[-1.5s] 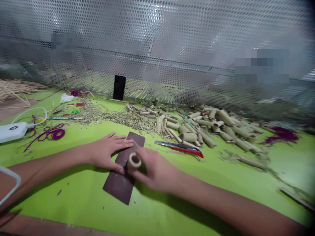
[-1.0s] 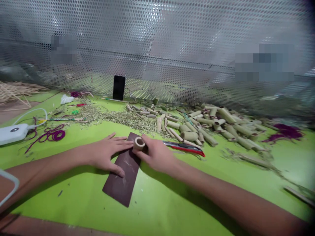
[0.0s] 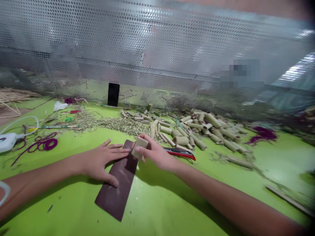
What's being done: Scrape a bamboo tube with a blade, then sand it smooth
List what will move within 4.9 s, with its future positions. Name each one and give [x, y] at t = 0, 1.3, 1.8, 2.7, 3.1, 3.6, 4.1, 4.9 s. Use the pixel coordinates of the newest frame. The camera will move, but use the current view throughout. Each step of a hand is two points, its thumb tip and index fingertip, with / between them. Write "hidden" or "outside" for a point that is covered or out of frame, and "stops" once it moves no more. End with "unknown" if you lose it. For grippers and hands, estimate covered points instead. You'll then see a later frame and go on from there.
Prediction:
short pale bamboo tube: [139, 147] [125, 176] [126, 166] [159, 133] hidden hidden hidden hidden
dark brown sandpaper strip: [121, 180] [117, 181] [118, 181] [119, 179] [115, 179] [95, 174] [99, 164] [74, 158]
short green bamboo tube: [149, 108] [149, 108] [149, 108] [149, 108] [149, 108] [149, 108] [153, 105] [164, 99]
left hand: [121, 188]/[132, 152] [117, 190]/[130, 151] [118, 189]/[130, 151] [116, 189]/[128, 151] [116, 188]/[129, 151] [119, 165]/[115, 160] [118, 159]/[114, 158] [110, 150]/[104, 153]
right hand: [132, 147]/[136, 144] [122, 176]/[126, 168] [123, 174]/[129, 168] [151, 134]/[151, 131] [174, 119]/[178, 114] [156, 107]/[158, 104] unknown

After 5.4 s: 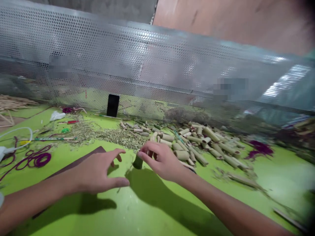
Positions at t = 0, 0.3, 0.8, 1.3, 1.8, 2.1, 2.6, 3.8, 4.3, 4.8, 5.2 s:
short green bamboo tube: [139, 161] [130, 171] [127, 170] [130, 176] [130, 180] [130, 180] [131, 176] [127, 181] [126, 180] [128, 179] [129, 190]
left hand: [130, 180]/[125, 154] [133, 180]/[121, 177] [125, 175]/[116, 178] [127, 187]/[118, 190] [130, 184]/[119, 195] [129, 184]/[120, 197] [130, 200]/[117, 181] [126, 179]/[118, 186] [125, 173]/[117, 186] [128, 187]/[116, 178] [127, 188]/[119, 183]
right hand: [137, 152]/[140, 158] [130, 160]/[133, 167] [129, 160]/[132, 160] [123, 183]/[129, 184] [127, 182]/[130, 190] [128, 182]/[129, 189] [123, 183]/[126, 176] [123, 171]/[128, 181] [124, 171]/[127, 180] [125, 178]/[127, 176] [121, 189]/[124, 191]

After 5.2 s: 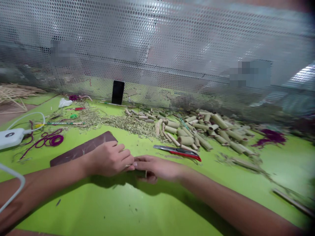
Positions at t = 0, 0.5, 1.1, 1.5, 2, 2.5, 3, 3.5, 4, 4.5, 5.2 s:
short green bamboo tube: [136, 167] [134, 158] [133, 154] [129, 161] [129, 159] [133, 154] [133, 154] [148, 136] [139, 144] [136, 146] [131, 158]
left hand: [135, 166]/[126, 162] [127, 153]/[124, 154] [136, 162]/[124, 151] [136, 160]/[124, 160] [130, 149]/[123, 159] [129, 145]/[120, 156] [128, 152]/[120, 159] [109, 118]/[102, 127] [93, 114]/[90, 102] [106, 118]/[104, 110] [131, 155]/[124, 159]
right hand: [128, 167]/[131, 169] [132, 150]/[130, 157] [131, 159]/[131, 158] [127, 168]/[127, 167] [128, 166]/[129, 161] [130, 158]/[132, 157] [130, 158]/[133, 157] [147, 131]/[148, 139] [138, 142]/[136, 143] [134, 148]/[134, 145] [124, 166]/[130, 160]

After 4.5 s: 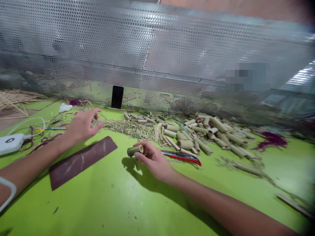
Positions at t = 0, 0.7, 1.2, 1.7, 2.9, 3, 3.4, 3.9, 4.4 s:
short green bamboo tube: [135, 151] [130, 163] [131, 154] [135, 150] [129, 162] [130, 162] [130, 160] [131, 161] [135, 152]
left hand: [105, 122]/[103, 114] [129, 160]/[123, 164] [123, 148]/[118, 155] [88, 120]/[87, 120] [131, 153]/[121, 162] [131, 152]/[122, 162] [129, 152]/[121, 162] [127, 158]/[121, 164] [96, 125]/[93, 126]
right hand: [133, 153]/[133, 149] [122, 171]/[129, 164] [129, 156]/[133, 155] [134, 153]/[133, 147] [129, 165]/[133, 163] [129, 165]/[133, 163] [129, 165]/[133, 162] [129, 165]/[131, 163] [133, 153]/[136, 152]

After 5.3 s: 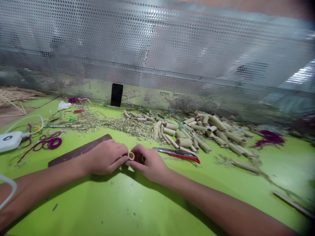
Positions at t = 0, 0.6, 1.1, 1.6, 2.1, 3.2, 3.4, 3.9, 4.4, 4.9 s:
short green bamboo tube: [131, 157] [130, 152] [134, 149] [130, 155] [131, 156] [130, 156] [134, 151] [132, 152] stops
left hand: [129, 157]/[122, 161] [121, 152]/[117, 155] [115, 140]/[114, 133] [133, 157]/[124, 156] [129, 149]/[123, 159] [121, 153]/[118, 158] [108, 135]/[104, 140] [111, 135]/[109, 133] [125, 155]/[121, 158] [101, 127]/[96, 132]
right hand: [126, 162]/[131, 157] [132, 156]/[129, 150] [133, 147]/[135, 146] [127, 160]/[131, 155] [129, 160]/[134, 157] [130, 159]/[132, 156] [134, 154]/[136, 150] [132, 156]/[134, 152] [129, 160]/[131, 154] [133, 157]/[135, 152]

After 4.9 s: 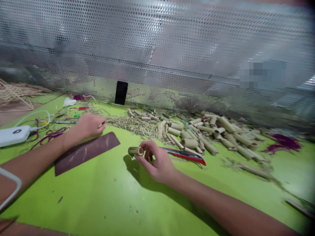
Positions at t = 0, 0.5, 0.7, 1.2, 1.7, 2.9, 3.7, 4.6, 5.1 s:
short green bamboo tube: [136, 151] [137, 146] [137, 146] [136, 164] [138, 164] [146, 150] [145, 150] [139, 163] [138, 165]
left hand: [105, 124]/[100, 129] [107, 122]/[107, 119] [122, 147]/[126, 135] [136, 170]/[134, 160] [134, 167]/[139, 151] [128, 155]/[128, 152] [127, 155]/[127, 153] [138, 161]/[130, 157] [135, 159]/[132, 158]
right hand: [137, 156]/[139, 151] [138, 148]/[141, 145] [137, 147]/[139, 147] [130, 158]/[130, 165] [129, 175]/[137, 176] [134, 153]/[140, 151] [134, 150]/[137, 153] [128, 148]/[135, 161] [127, 147]/[133, 164]

